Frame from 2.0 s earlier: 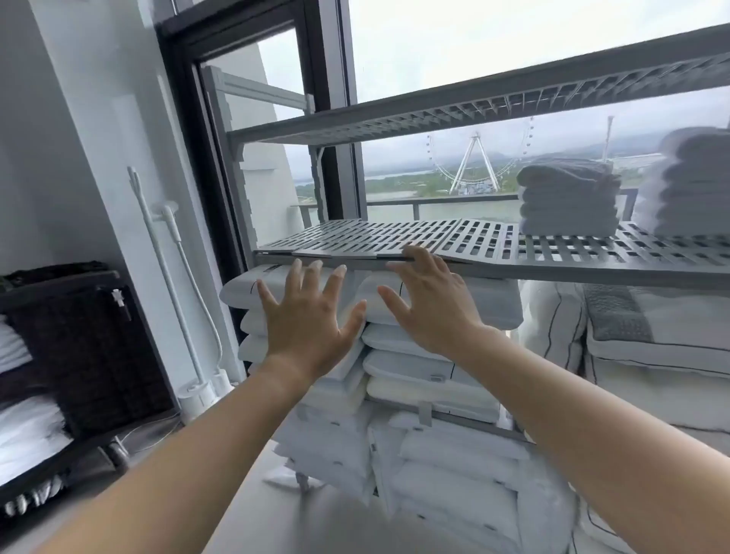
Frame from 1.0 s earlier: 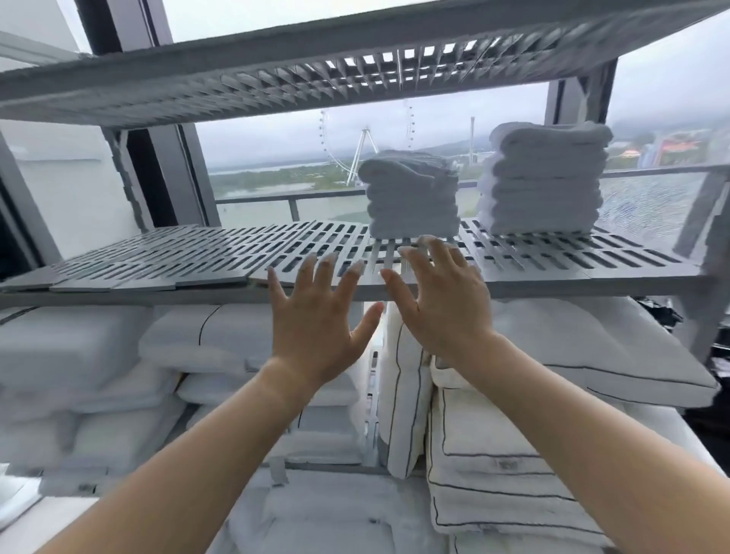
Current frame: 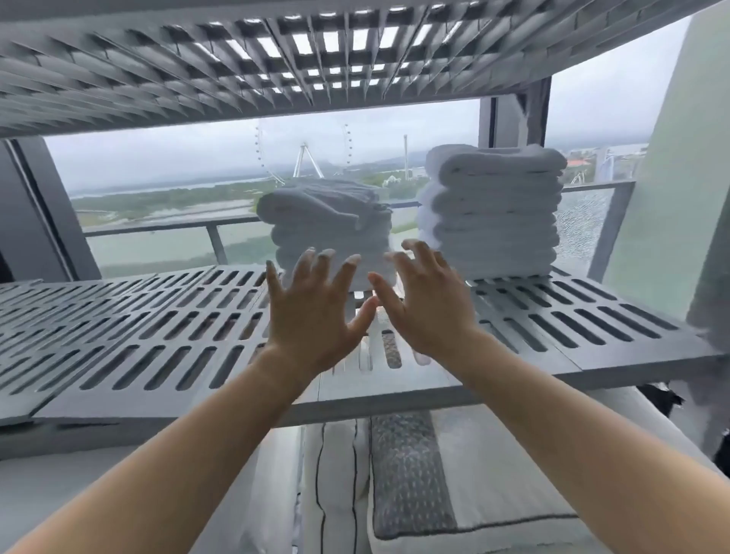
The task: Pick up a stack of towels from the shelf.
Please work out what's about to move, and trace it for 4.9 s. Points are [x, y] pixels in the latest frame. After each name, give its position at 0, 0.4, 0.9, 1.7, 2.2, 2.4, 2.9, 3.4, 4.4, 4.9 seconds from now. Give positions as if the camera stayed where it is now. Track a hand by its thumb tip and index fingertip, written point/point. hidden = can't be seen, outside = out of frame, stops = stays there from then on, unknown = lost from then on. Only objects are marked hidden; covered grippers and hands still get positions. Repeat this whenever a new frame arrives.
white towel: [322, 204] [322, 204] [322, 204] [322, 204] [322, 204] [320, 196] [328, 201] [329, 194] [322, 215] [326, 293]
left hand: [374, 298]/[353, 257] [393, 257]/[370, 226] [306, 220]/[290, 191] [288, 221]/[290, 179] [297, 219]/[311, 183] [304, 215]/[309, 181] [298, 211]/[317, 186] [302, 195]/[316, 176] [281, 225]/[306, 201] [291, 305]/[309, 277]
right hand: [374, 276]/[389, 256] [395, 233]/[402, 219] [323, 215]/[337, 203] [297, 217]/[308, 184] [326, 206]/[323, 189] [331, 195]/[325, 182] [330, 218]/[332, 191] [334, 209]/[340, 184] [361, 235]/[337, 201] [354, 309]/[338, 281]

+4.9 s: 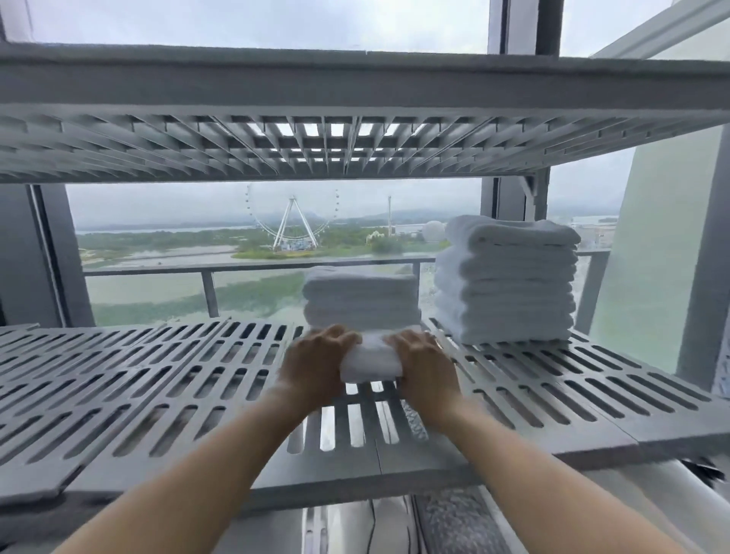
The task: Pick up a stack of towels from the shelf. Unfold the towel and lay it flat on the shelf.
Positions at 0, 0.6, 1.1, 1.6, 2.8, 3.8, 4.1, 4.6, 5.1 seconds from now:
white towel: [370, 351] [355, 373] [371, 373] [386, 377] [374, 371] [370, 371] [347, 363] [337, 361] [359, 368]
left hand: [342, 363]/[359, 335] [340, 407]/[345, 376] [346, 422]/[349, 402] [340, 420]/[324, 414] [365, 421]/[360, 406] [332, 360]/[333, 351] [341, 362]/[348, 343] [350, 360]/[355, 334] [353, 362]/[347, 349]
right hand: [402, 369]/[385, 340] [381, 409]/[381, 376] [410, 415]/[387, 405] [385, 422]/[385, 399] [391, 403]/[403, 355] [388, 368]/[399, 329] [373, 364]/[383, 332] [363, 349]/[370, 342] [380, 354]/[384, 329]

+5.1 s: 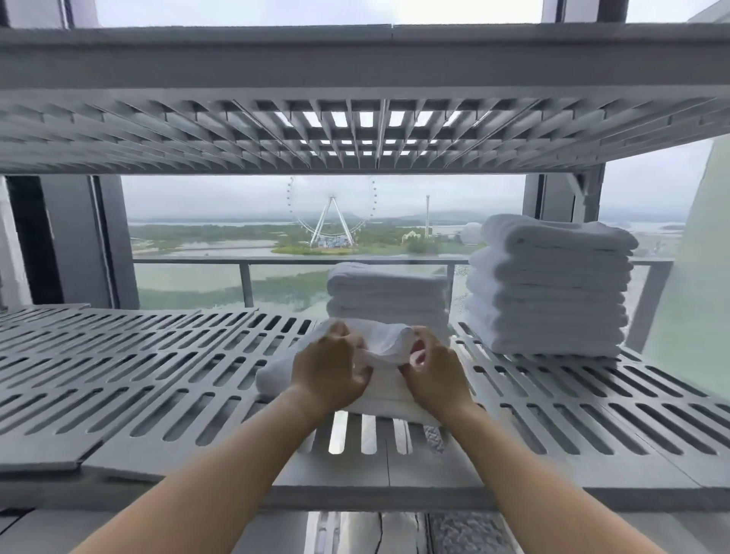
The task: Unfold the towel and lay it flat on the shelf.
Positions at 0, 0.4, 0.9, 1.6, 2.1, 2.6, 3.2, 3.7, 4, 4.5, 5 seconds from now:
white towel: [372, 370] [359, 372] [293, 363] [291, 364] [316, 364] [382, 382] [381, 379] [386, 378] [383, 377] [388, 380] [393, 376]
left hand: [370, 363]/[364, 349] [352, 354]/[354, 345] [241, 301]/[244, 284] [206, 350]/[223, 310] [244, 378]/[276, 350] [325, 384]/[327, 378] [296, 353]/[295, 354] [279, 372]/[292, 370] [319, 393]/[314, 383] [254, 380]/[294, 367] [239, 374]/[270, 371]
right hand: [399, 357]/[404, 331] [380, 355]/[371, 324] [276, 326]/[299, 315] [237, 378]/[266, 330] [338, 383]/[316, 365] [399, 406]/[387, 383] [396, 340]/[399, 357] [390, 389]/[396, 388] [384, 390]/[385, 384] [393, 388]/[383, 375] [302, 390]/[305, 365]

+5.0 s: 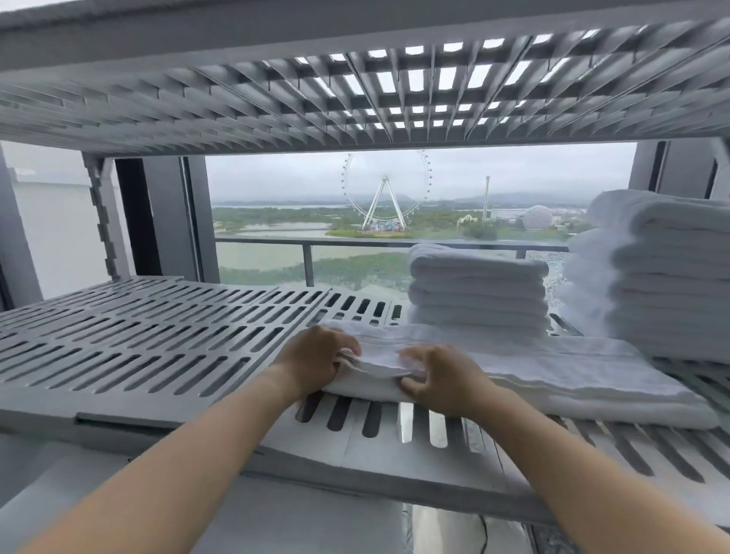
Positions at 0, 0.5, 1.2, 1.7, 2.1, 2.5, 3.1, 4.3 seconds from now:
white towel: [496, 370] [460, 362] [459, 363] [463, 362] [482, 364] [486, 364] [480, 365] [486, 365]
left hand: [331, 353]/[360, 353] [329, 337]/[327, 310] [329, 326]/[337, 314] [360, 346]/[358, 328] [360, 350]/[354, 332] [374, 359]/[367, 351] [389, 364]/[395, 366] [393, 363]/[387, 365]
right hand: [396, 376]/[395, 349] [376, 310]/[390, 332] [352, 336]/[377, 355] [362, 332]/[384, 355] [383, 355]/[391, 347] [404, 378]/[409, 354] [476, 378]/[470, 378] [471, 375]/[466, 379]

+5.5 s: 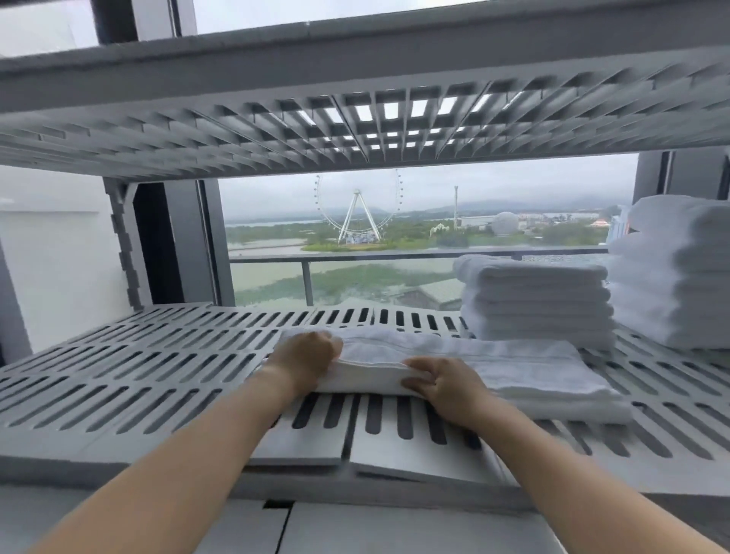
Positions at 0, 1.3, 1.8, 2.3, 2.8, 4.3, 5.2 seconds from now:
white towel: [439, 367] [327, 366] [327, 370] [315, 378] [326, 364] [297, 370] [282, 431]
left hand: [316, 353]/[331, 353] [307, 366]/[303, 364] [285, 375]/[289, 369] [270, 365]/[277, 355] [263, 314]/[273, 315] [253, 372]/[259, 358] [127, 495]/[202, 460]
right hand: [401, 377]/[401, 358] [358, 363]/[359, 364] [366, 373]/[357, 367] [370, 353]/[371, 348] [392, 304]/[388, 312] [333, 382]/[368, 363] [323, 515]/[337, 467]

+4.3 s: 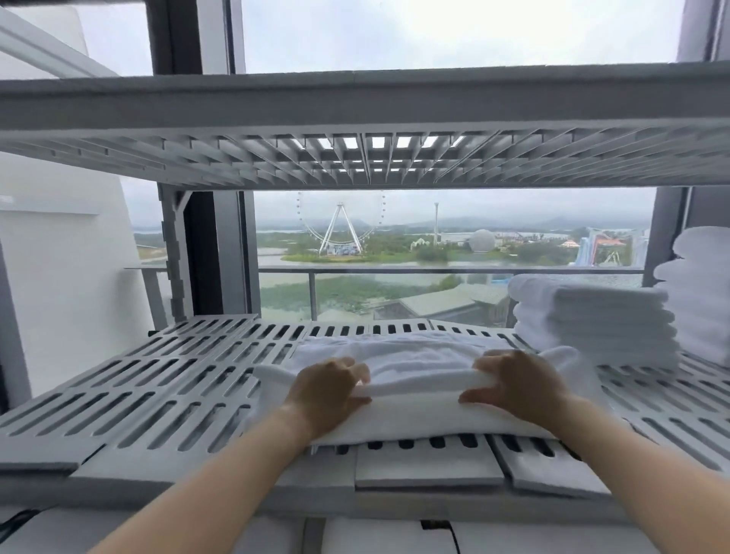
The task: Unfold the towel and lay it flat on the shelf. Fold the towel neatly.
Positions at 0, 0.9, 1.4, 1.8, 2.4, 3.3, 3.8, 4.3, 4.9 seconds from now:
white towel: [413, 386] [464, 449] [441, 444] [432, 433] [432, 418] [415, 404] [413, 399] stops
left hand: [371, 388]/[371, 373] [325, 518]/[375, 479] [396, 419]/[390, 404] [412, 398]/[406, 378] [418, 353]/[411, 346] [391, 337]/[397, 340] [390, 336]/[394, 339] [386, 339]/[387, 339] [382, 333]/[377, 337]
right hand: [457, 399]/[478, 380] [530, 533]/[517, 484] [441, 416]/[434, 403] [438, 401]/[440, 376] [423, 350]/[417, 342] [426, 335]/[425, 335] [431, 334]/[434, 340] [439, 333]/[432, 329] [441, 327]/[438, 329]

